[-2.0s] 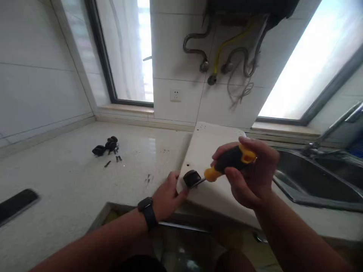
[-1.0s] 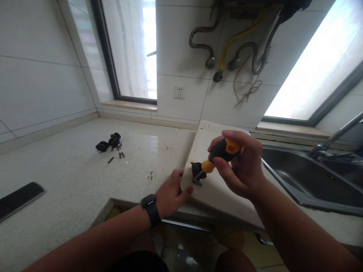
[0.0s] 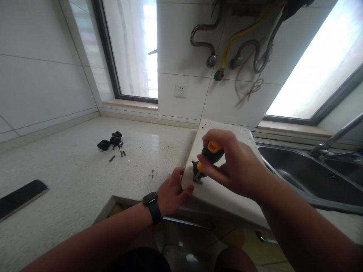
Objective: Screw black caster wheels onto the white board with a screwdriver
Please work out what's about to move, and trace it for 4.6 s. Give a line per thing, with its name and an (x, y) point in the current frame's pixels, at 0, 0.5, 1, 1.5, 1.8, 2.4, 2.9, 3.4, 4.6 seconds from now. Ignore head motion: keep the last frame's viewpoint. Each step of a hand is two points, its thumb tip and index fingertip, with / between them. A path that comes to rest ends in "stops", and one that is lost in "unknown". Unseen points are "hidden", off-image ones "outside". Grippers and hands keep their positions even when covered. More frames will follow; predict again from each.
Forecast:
yellow and black screwdriver: (209, 156) (211, 156) (209, 160) (211, 161) (212, 162) (214, 154) (215, 154) (219, 152) (224, 151)
left hand: (193, 187)/(187, 171) (194, 189)/(193, 167) (193, 189)/(191, 166) (198, 204)/(192, 165) (199, 206)/(197, 172) (199, 201)/(193, 166) stops
right hand: (201, 158)/(202, 144) (196, 159)/(207, 144) (203, 166)/(204, 148) (217, 167)/(204, 139) (199, 168)/(220, 158) (216, 154)/(203, 136) (220, 152)/(204, 128) (206, 148)/(235, 148) (218, 147)/(229, 143)

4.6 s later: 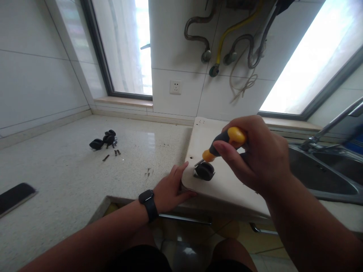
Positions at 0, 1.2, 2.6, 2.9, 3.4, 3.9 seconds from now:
yellow and black screwdriver: (218, 146) (215, 154) (210, 151) (215, 150) (255, 139) (346, 238)
left hand: (195, 195)/(189, 162) (203, 212)/(194, 173) (202, 213)/(191, 175) (202, 212)/(191, 175) stops
right hand: (212, 142)/(223, 137) (215, 150)/(216, 144) (211, 150)/(211, 141) (207, 147)/(231, 146) (269, 126)/(269, 122) (325, 207)/(311, 191)

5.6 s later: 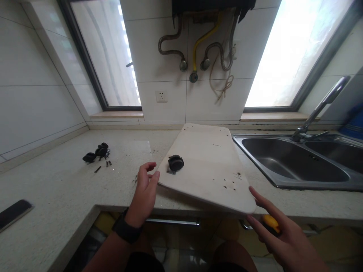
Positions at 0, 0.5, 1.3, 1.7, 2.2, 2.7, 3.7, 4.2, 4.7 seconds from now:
yellow and black screwdriver: (271, 225) (254, 233) (239, 239) (237, 240) (254, 211) (267, 190) (236, 180) stops
white board: (206, 162) (200, 163) (195, 163) (194, 164) (193, 163) stops
black caster wheel: (176, 163) (164, 159) (158, 154) (158, 154) (156, 151) stops
left hand: (156, 171)/(155, 165) (171, 200)/(162, 187) (185, 194)/(187, 208) (185, 193)/(187, 207) (176, 189)/(177, 204) (170, 184)/(170, 208) (89, 162)/(87, 151) (92, 160)/(87, 153) (94, 154)/(91, 151)
right hand: (248, 213)/(250, 189) (236, 221)/(231, 196) (226, 230)/(219, 198) (224, 232)/(218, 197) unknown

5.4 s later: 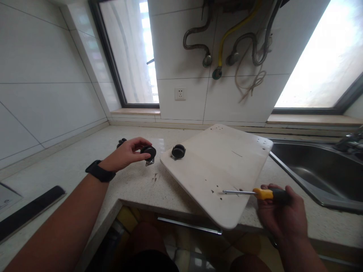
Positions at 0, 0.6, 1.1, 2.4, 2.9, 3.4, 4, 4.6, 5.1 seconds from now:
yellow and black screwdriver: (268, 194) (268, 197) (271, 199) (250, 190) (252, 186) (249, 185) stops
black caster wheel: (149, 153) (185, 173) (228, 185) (230, 187) (231, 186) (227, 185) stops
left hand: (151, 155)/(151, 146) (184, 175)/(190, 161) (224, 192)/(238, 179) (209, 223)/(221, 199) (202, 217)/(220, 198) stops
right hand: (282, 188)/(274, 187) (284, 187)/(275, 188) (290, 188)/(279, 190) (231, 194)/(224, 174) (236, 192)/(223, 173) (234, 191)/(220, 174) stops

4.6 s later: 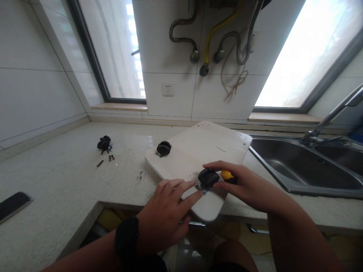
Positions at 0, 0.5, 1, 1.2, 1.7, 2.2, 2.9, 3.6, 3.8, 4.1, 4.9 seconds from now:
yellow and black screwdriver: (227, 176) (227, 175) (264, 186) (294, 200) (286, 198) (271, 204) (276, 213) (283, 223) (281, 222) (267, 206) (271, 214)
left hand: (184, 213)/(202, 193) (183, 214)/(202, 194) (186, 211)/(199, 192) (186, 205)/(196, 191) (198, 209)/(202, 190) (117, 151)/(118, 148) (105, 153)/(107, 149) (108, 153)/(109, 152) (108, 153)/(109, 152) (116, 147)/(117, 147) (186, 190)/(182, 193)
right hand: (214, 183)/(203, 168) (213, 184)/(203, 168) (240, 167)/(238, 157) (301, 165)/(295, 173) (305, 184)/(289, 190) (294, 193)/(277, 195) unknown

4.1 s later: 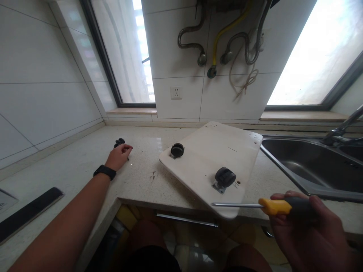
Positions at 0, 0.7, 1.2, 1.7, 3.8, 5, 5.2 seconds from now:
yellow and black screwdriver: (284, 207) (287, 214) (285, 215) (291, 222) (263, 161) (262, 172) (265, 176)
small screw: hidden (199, 193) (202, 195) (200, 192) (216, 185) (213, 186) (213, 187)
left hand: (131, 149)/(131, 148) (201, 187)/(197, 191) (207, 194)/(200, 197) (205, 190)/(200, 195) (186, 195)/(195, 181) stops
right hand: (306, 195)/(291, 197) (330, 210)/(301, 206) (326, 211)/(301, 208) (340, 228)/(315, 217) (255, 160)/(268, 142) (258, 174)/(258, 160) (262, 180)/(262, 166)

